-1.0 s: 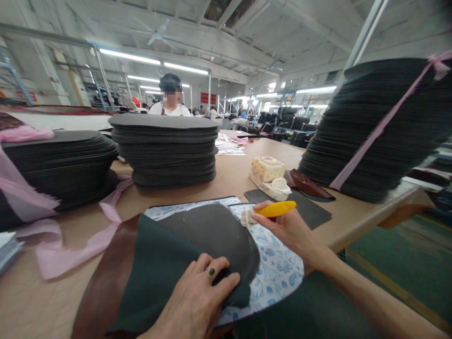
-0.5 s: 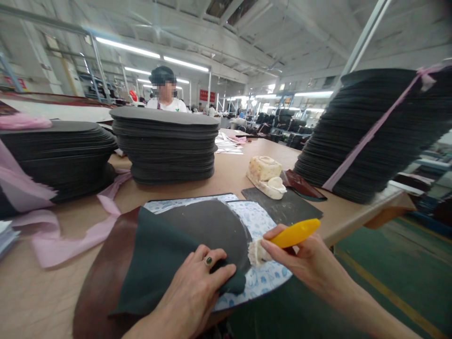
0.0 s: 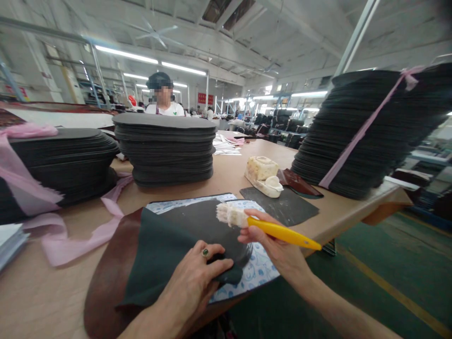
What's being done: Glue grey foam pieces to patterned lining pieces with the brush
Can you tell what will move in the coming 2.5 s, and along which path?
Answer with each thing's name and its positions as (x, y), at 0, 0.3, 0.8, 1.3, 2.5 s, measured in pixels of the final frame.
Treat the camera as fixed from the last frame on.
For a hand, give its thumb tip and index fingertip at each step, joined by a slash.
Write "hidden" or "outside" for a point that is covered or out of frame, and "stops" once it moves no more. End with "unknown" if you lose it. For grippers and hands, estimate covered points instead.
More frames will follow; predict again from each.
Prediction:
yellow-handled glue brush: (267, 228) (255, 232) (293, 223) (275, 248) (249, 174)
left hand: (213, 278)/(234, 268) (210, 271)/(227, 271) (195, 290)/(210, 294) (194, 295)/(210, 295) (195, 294)/(209, 290)
right hand: (251, 224)/(245, 209) (240, 232)/(234, 220) (265, 221)/(259, 211) (254, 250)/(255, 257) (235, 179)/(236, 183)

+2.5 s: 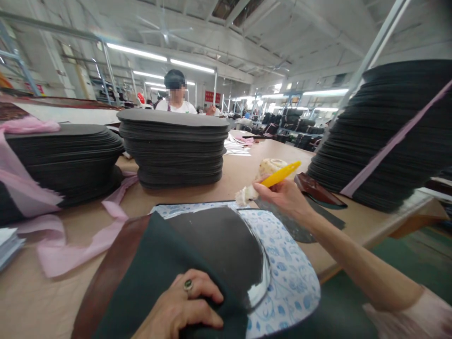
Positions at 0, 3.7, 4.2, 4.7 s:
yellow-handled glue brush: (270, 181) (297, 176) stops
brown leather piece with green backing: (145, 282) (183, 288) (185, 286) (204, 288)
right hand: (254, 187)/(254, 191) (250, 232)/(242, 217) (252, 227)/(241, 216) (260, 219)/(251, 209)

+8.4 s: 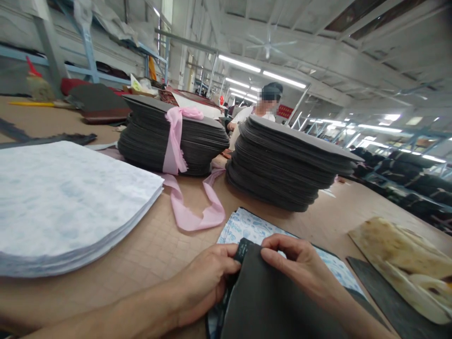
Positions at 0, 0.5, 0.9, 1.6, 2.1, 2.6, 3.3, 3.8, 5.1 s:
brown leather piece with green backing: (242, 250) (246, 249) (247, 251) (251, 250) (251, 250) (263, 249) (291, 260) (300, 266) (281, 254)
grey foam piece: (282, 306) (282, 307) (284, 307) (283, 309) (280, 313) (305, 324) outside outside outside
left hand: (250, 283)/(266, 265) (262, 289)/(268, 254) (257, 292)/(269, 263) (253, 288)/(274, 273) (259, 269)/(268, 267) (258, 265)/(253, 242) (251, 251)/(247, 229) (251, 249)/(244, 223) (247, 248)/(244, 221)
right hand: (259, 250)/(260, 259) (258, 259)/(263, 266) (259, 265)/(265, 271) (257, 268)/(265, 272) (258, 265)/(265, 270) (288, 278)/(279, 275) (331, 295)/(329, 300) (359, 311)/(363, 322) (311, 274)/(308, 283)

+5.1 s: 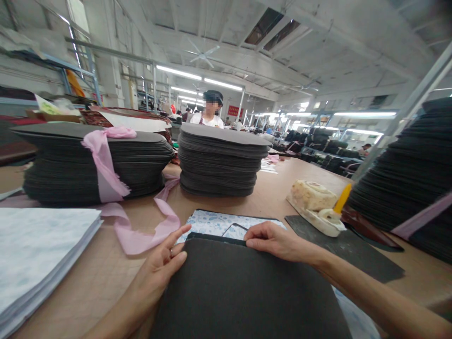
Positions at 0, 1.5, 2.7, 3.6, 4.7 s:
brown leather piece with green backing: (222, 240) (230, 231) hidden hidden hidden
grey foam piece: (244, 292) (247, 278) stops
left hand: (188, 248)/(191, 224) (189, 241)/(199, 233) (190, 237)/(199, 223) (192, 234)/(197, 222) (207, 245)/(206, 224)
right hand: (246, 245)/(248, 253) (270, 302)/(253, 262) (227, 287)/(213, 266) outside (217, 286)/(205, 256)

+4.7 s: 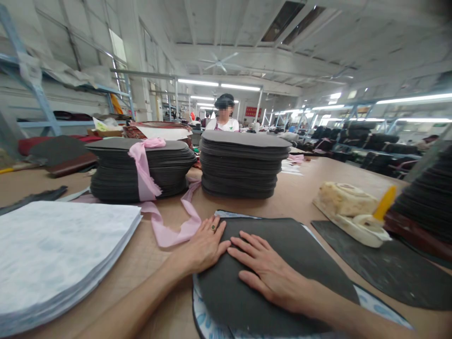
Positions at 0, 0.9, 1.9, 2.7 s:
left hand: (228, 242)/(226, 223) (236, 242)/(227, 224) (195, 301)/(197, 260) (183, 257)/(198, 235)
right hand: (238, 278)/(226, 251) (289, 264)/(286, 239) outside/(271, 285) (383, 156)/(344, 153)

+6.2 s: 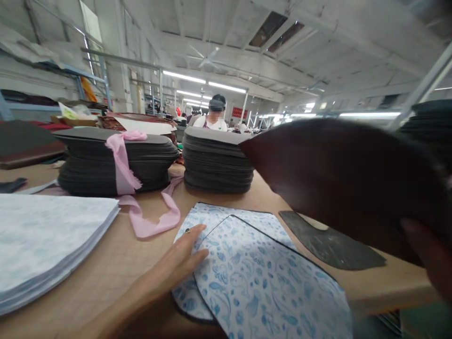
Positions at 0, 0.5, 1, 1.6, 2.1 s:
grey foam piece: hidden (273, 270) (242, 235) (234, 222) (234, 222)
blue-patterned white lining piece: (265, 282) (265, 282) (221, 273) hidden hidden
left hand: (211, 250)/(208, 226) (221, 218)/(217, 214) (207, 209)/(197, 191) (206, 227)/(208, 205) (205, 232)/(211, 214)

